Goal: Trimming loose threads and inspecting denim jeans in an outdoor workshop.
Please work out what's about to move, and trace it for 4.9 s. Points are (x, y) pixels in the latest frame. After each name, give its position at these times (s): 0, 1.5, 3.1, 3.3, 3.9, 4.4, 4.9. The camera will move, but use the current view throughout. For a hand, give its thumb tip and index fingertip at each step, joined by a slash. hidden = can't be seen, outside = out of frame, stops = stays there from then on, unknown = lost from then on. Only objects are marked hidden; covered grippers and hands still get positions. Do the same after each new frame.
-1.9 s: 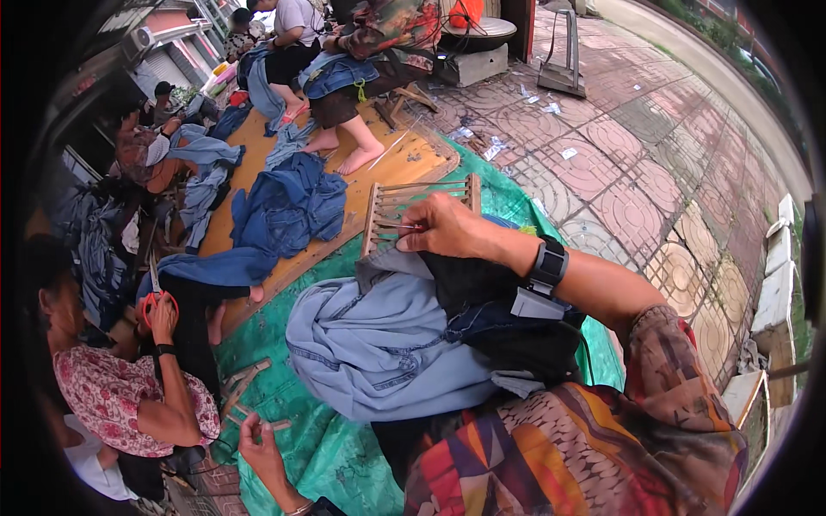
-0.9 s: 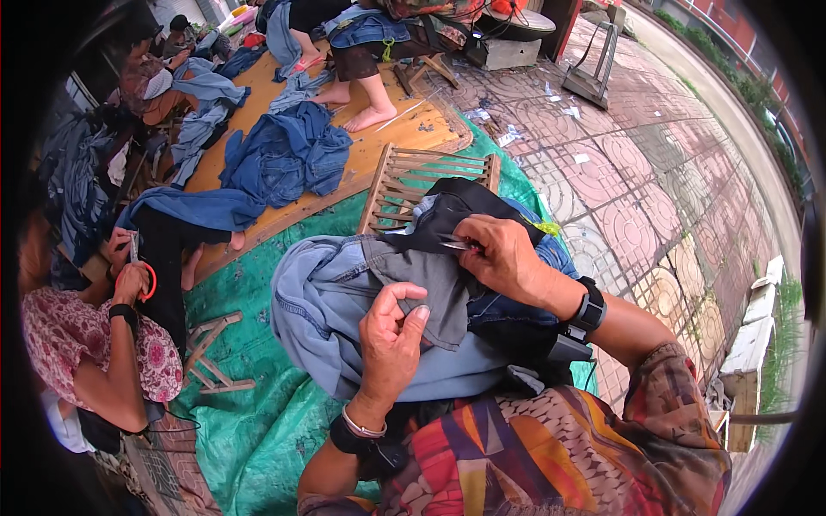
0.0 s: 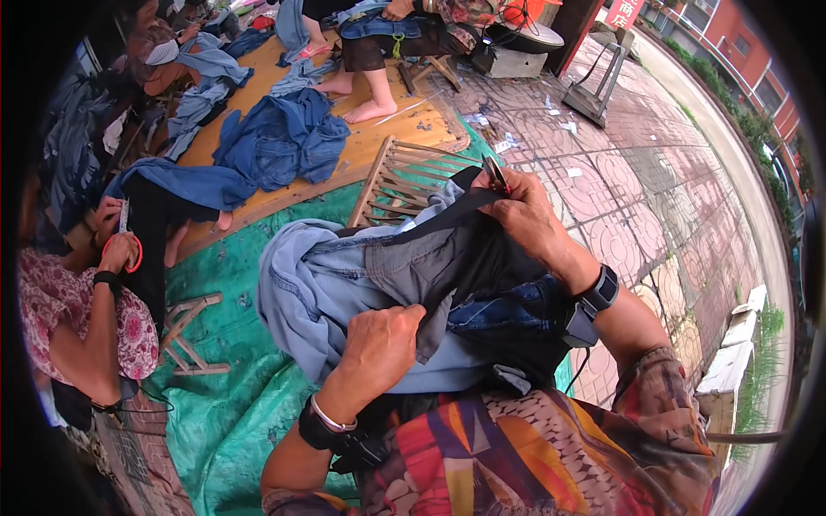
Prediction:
inside-out blue denim jeans with black lining: (407, 277) (377, 266) (438, 284) (435, 287) (430, 290) (447, 287) (432, 279)
small red thread snips: (497, 178) (485, 286) (520, 287) (518, 282) (522, 305) (541, 302) (559, 282)
left hand: (407, 325)/(420, 308) (446, 280)/(446, 277) (454, 180)/(446, 191) (459, 167)/(450, 180) (429, 237)/(423, 235) (428, 318)/(437, 275) (484, 346)/(502, 319)
right hand: (477, 208)/(474, 199) (492, 291)/(482, 270) (536, 288)/(531, 281) (531, 283)/(527, 274) (522, 303)/(508, 288) (529, 315)/(531, 300) (552, 298)/(557, 282)

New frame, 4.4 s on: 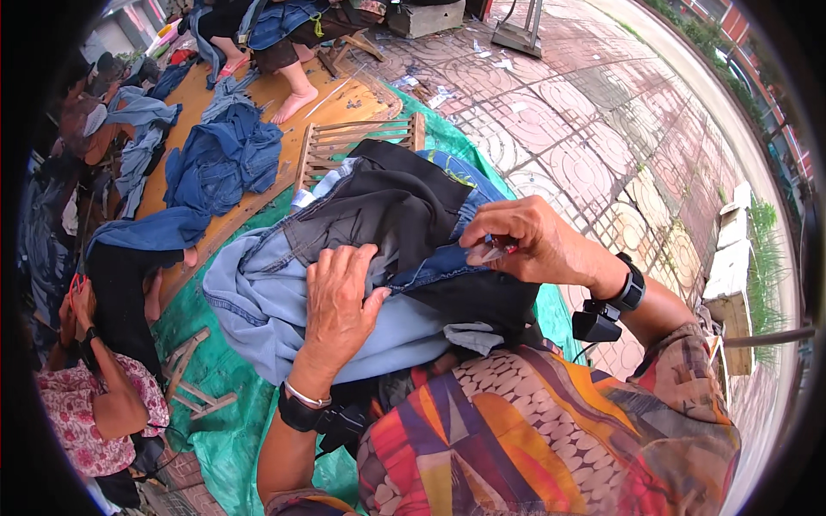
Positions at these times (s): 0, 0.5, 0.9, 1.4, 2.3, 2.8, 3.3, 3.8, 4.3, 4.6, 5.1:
inside-out blue denim jeans with black lining: (387, 258) (366, 255) (400, 258) (381, 256) (392, 261) (415, 272) (427, 262) (416, 216) (386, 244) (374, 247) (383, 247)
small red thread snips: (490, 248) (509, 221) (501, 169) (515, 138) (562, 242) (583, 310) (588, 263) (578, 265) (581, 237) (583, 220) (513, 200)
left hand: (383, 294)/(376, 248) (442, 309)/(449, 277) (403, 227)/(399, 220) (356, 222)/(363, 218) (369, 209)/(377, 216) (392, 214)/(391, 222) (421, 210)/(419, 221) (450, 260)/(444, 261) (443, 323)/(446, 320) (435, 323)/(442, 318) (446, 326)/(446, 324)
right hand: (482, 265)/(477, 248) (505, 240)/(506, 221) (490, 189)/(481, 168) (513, 146)/(507, 132) (605, 255)/(573, 248) (589, 312)/(588, 290) (576, 288)/(564, 275) (561, 296)/(558, 283) (580, 276)/(561, 259) (581, 238)/(589, 219) (499, 223)/(499, 212)

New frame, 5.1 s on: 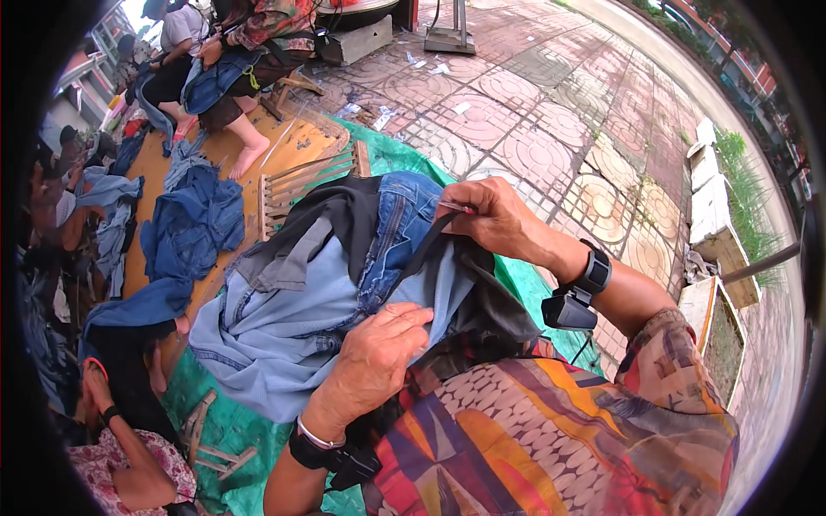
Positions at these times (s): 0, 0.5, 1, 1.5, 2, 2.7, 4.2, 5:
inside-out blue denim jeans with black lining: (342, 284) (344, 284) (342, 279) (324, 277) (319, 274) (334, 271) (336, 286) (325, 282)
small red thread snips: (457, 208) (453, 191) (416, 148) (406, 135) (436, 205) (466, 179) (478, 190) (447, 261)
left hand: (419, 345)/(418, 343) (419, 342)/(413, 338) (463, 304)/(433, 299) (408, 261)/(388, 237) (345, 283)/(354, 258) (315, 286)/(348, 258) (416, 311)/(406, 284) (380, 302)/(376, 266)
right hand: (449, 234)/(446, 223) (446, 221)/(444, 222) (397, 184)/(397, 181) (377, 168)/(382, 166) (422, 236)/(422, 197) (452, 212)/(443, 200) (453, 217)/(449, 212) (460, 280)/(447, 248)

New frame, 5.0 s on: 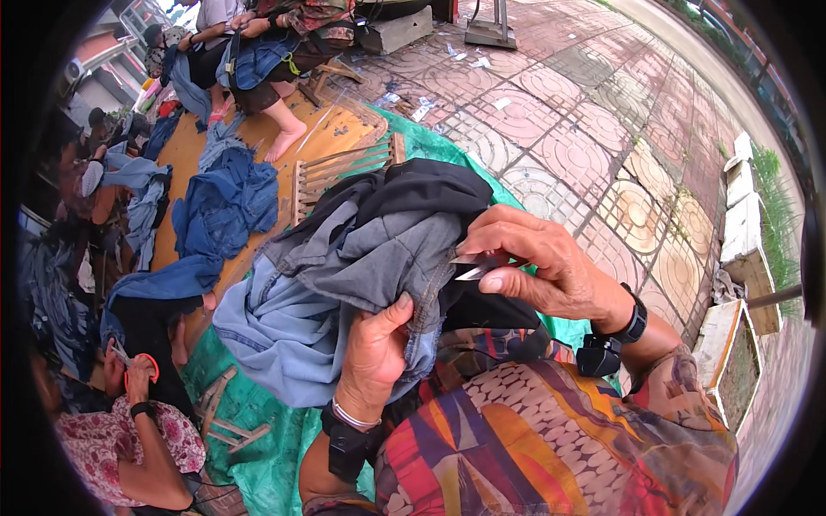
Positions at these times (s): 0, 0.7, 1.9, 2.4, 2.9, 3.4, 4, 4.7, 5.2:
inside-out blue denim jeans with black lining: (355, 273) (351, 278) (348, 281) (349, 282) (348, 281) (348, 282) (348, 283) (349, 284) (342, 289)
small red thread snips: (478, 264) (442, 287) (486, 281) (462, 304) (474, 269) (454, 282) (451, 285) (453, 286) (448, 319)
left hand: (407, 298)/(407, 261) (409, 301)/(416, 274) (402, 298)/(417, 279) (416, 302)/(412, 268) (406, 307)/(401, 270) (407, 307)/(403, 269) unknown
right hand: (489, 285)/(478, 251) (454, 298)/(442, 274) (453, 308)/(468, 296) (444, 304)/(452, 289) (480, 294)/(467, 261) (477, 287)/(456, 267) (475, 287)/(455, 270) (473, 288)/(457, 274) (473, 326)/(452, 305)

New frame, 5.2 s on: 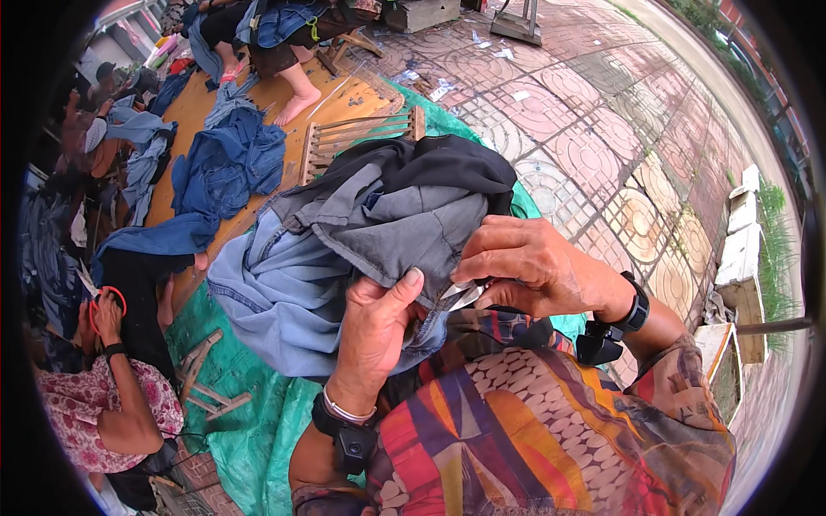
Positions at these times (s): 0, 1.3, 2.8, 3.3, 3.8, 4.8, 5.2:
inside-out blue denim jeans with black lining: (351, 252) (351, 262) (365, 260) (365, 265) (358, 269) (156, 158) (224, 209)
small red thread snips: (462, 293) (496, 249) (410, 115) (421, 130) (362, 138) hidden hidden
left hand: (409, 273)/(410, 244) (465, 306)/(471, 287) (275, 231)/(275, 217) (283, 263)/(279, 257) (336, 383)/(315, 364) unknown
right hand: (486, 303)/(469, 278) (488, 291)/(477, 243) (404, 119)/(421, 143) (413, 144)/(428, 149) (358, 157)/(384, 163) unknown

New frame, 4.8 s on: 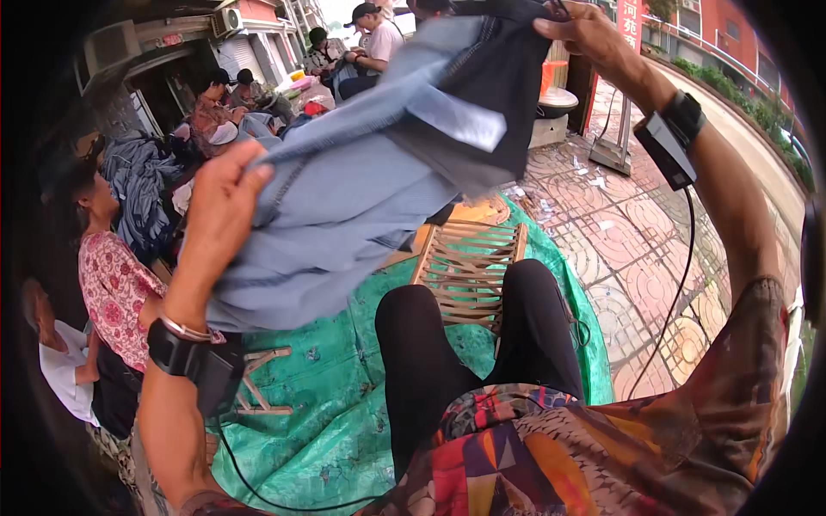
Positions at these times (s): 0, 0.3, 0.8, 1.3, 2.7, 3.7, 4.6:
inside-out blue denim jeans with black lining: (368, 174) (405, 228) (446, 236) (447, 232) (464, 265) (471, 267) (478, 265)
small red thread snips: (558, 9) (563, 11) (605, 76) (603, 95) (617, 151) (618, 156) (616, 161)
left hand: (216, 136)/(217, 120) (218, 188)/(225, 192) (283, 228)/(292, 222) (303, 222)/(308, 231) (400, 243)/(395, 256) (408, 240)/(407, 253) (415, 238)/(414, 251)
right hand: (515, 1)/outside (535, 23)/(537, 32) (575, 87)/(585, 102) (580, 108)/(585, 116) (600, 157)/(611, 165) (601, 164)/(607, 172) (600, 166)/(607, 176)

